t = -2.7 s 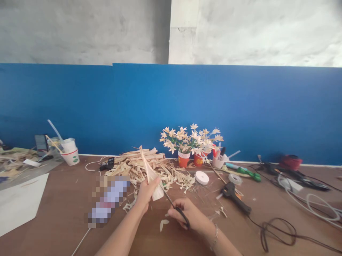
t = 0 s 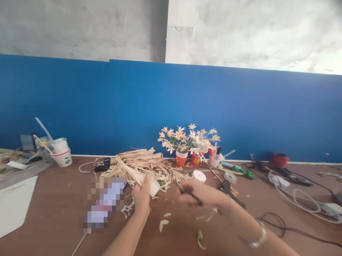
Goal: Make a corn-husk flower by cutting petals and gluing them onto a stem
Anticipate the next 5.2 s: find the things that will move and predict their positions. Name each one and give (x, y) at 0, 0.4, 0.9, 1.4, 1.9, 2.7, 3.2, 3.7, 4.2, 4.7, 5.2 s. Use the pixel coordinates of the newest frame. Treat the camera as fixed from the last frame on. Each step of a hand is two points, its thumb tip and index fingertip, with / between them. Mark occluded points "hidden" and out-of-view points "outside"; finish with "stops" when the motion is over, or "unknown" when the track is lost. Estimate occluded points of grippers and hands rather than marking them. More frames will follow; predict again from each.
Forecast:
pale tapered corn husk: (142, 178) (142, 179) (143, 179) (146, 180) (147, 179) (151, 180) (153, 180) (153, 180) (154, 180) (153, 179) (151, 179)
black-handled scissors: (186, 191) (187, 189) (180, 196) (173, 206) (172, 208) (173, 206) (173, 206) (173, 207) (173, 208) (173, 208) (173, 210)
left hand: (149, 176)/(148, 176) (149, 176)/(149, 176) (150, 176)/(150, 177) (153, 177)/(154, 178) (157, 179)/(157, 180) (159, 178)/(160, 180) (159, 176)/(160, 185) (159, 178)/(160, 185) (160, 179)/(160, 186) (159, 178)/(159, 184) (157, 176)/(159, 179)
right hand: (180, 200)/(180, 199) (180, 198)/(180, 190) (174, 204)/(173, 195) (164, 210)/(166, 213) (165, 215)/(172, 215) (165, 210)/(171, 215) (166, 212)/(171, 218) (167, 214)/(172, 221) (169, 216)/(173, 222) (168, 217)/(173, 221) (168, 219)/(172, 220)

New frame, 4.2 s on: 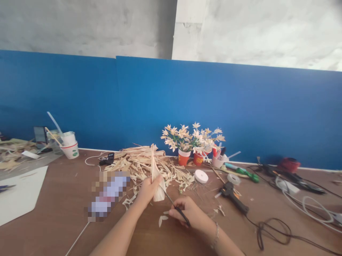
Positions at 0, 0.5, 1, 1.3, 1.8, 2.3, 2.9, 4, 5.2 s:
pale tapered corn husk: (156, 177) (155, 176) (153, 175) (153, 176) (152, 175) (150, 175) (150, 176) (147, 174) (154, 175)
black-handled scissors: (174, 205) (173, 205) (173, 207) (173, 208) (173, 207) (173, 204) (176, 202) (175, 204) (182, 198)
left hand: (162, 176)/(161, 183) (160, 175)/(161, 181) (159, 173)/(160, 176) (159, 173)/(160, 177) (158, 173)/(159, 178) (156, 172)/(157, 181) (157, 173)/(160, 183) (155, 171)/(157, 182) (160, 175)/(160, 183)
right hand: (169, 212)/(173, 219) (168, 213)/(172, 218) (167, 216)/(171, 217) (167, 215)/(171, 218) (168, 215)/(173, 220) (168, 213)/(173, 217) (167, 206)/(175, 212) (168, 209)/(173, 210) (174, 203)/(176, 203)

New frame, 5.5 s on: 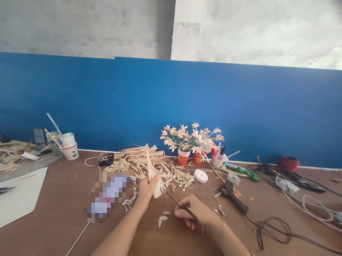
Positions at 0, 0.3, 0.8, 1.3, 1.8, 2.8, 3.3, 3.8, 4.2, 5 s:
pale tapered corn husk: (153, 175) (154, 176) (156, 177) (158, 178) (159, 179) (159, 179) (149, 176) (150, 177) stops
left hand: (159, 176)/(159, 180) (161, 177)/(161, 181) (163, 178)/(163, 182) (166, 181)/(165, 184) (167, 183)/(168, 184) (167, 182)/(166, 186) (156, 173)/(158, 184) (157, 173)/(161, 184) (161, 176)/(162, 183) (165, 180)/(164, 182)
right hand: (174, 213)/(176, 217) (175, 214)/(177, 218) (175, 214)/(178, 219) (177, 216)/(179, 219) (176, 218)/(178, 221) (177, 217)/(179, 221) (174, 214)/(176, 217) (170, 206)/(173, 211) (171, 203)/(175, 208) (171, 202)/(175, 207)

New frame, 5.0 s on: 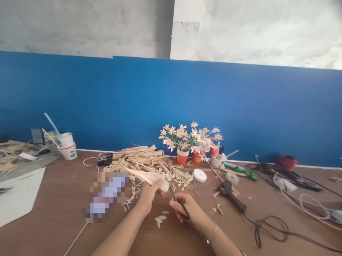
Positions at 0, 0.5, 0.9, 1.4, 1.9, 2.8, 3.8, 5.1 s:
black-handled scissors: (176, 200) (177, 199) (176, 200) (177, 201) (176, 204) (176, 206) (176, 207) (176, 202)
right hand: (169, 201)/(173, 207) (170, 200)/(175, 208) (169, 202)/(176, 209) (168, 205)/(175, 210) (169, 211)/(175, 215) (170, 215)/(175, 217) (169, 215)/(175, 218) (168, 206)/(175, 210)

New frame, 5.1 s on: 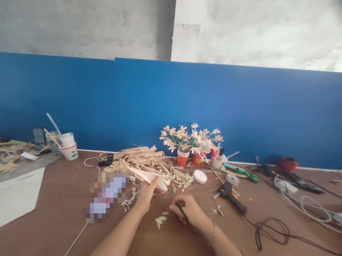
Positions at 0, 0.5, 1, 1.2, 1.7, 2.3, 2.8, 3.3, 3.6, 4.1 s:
pale tapered corn husk: (150, 178) (149, 178) (147, 176) (144, 175) (157, 178) (162, 185) (155, 176) stops
black-handled scissors: (176, 203) (176, 204) (176, 204) (179, 201) (182, 199) (184, 196) (181, 206) stops
left hand: (160, 177)/(162, 181) (161, 177)/(162, 181) (159, 176)/(159, 179) (159, 177)/(158, 178) (167, 187)/(165, 187) (172, 203)/(174, 196) (166, 193)/(165, 184) stops
right hand: (168, 207)/(175, 211) (168, 208)/(177, 212) (170, 212)/(172, 211) (171, 204)/(176, 198) (172, 200)/(175, 191) (174, 194)/(177, 188) (177, 214)/(179, 219) stops

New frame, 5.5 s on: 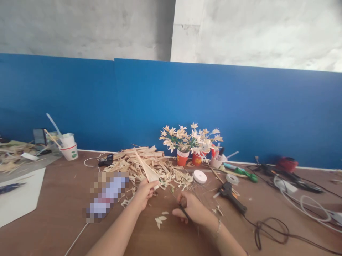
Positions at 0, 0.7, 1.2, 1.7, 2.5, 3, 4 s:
pale tapered corn husk: (150, 174) (151, 174) (160, 177) (144, 171) (139, 179) stops
black-handled scissors: (182, 203) (175, 197) (174, 192) stops
left hand: (160, 182)/(157, 181) (162, 183)/(158, 183) (170, 189)/(166, 185) (157, 181)/(154, 170) (169, 194)/(172, 199) (166, 191)/(168, 196) (169, 194)/(171, 198)
right hand: (172, 213)/(177, 205) (179, 205)/(177, 197) (173, 196)/(169, 197) unknown

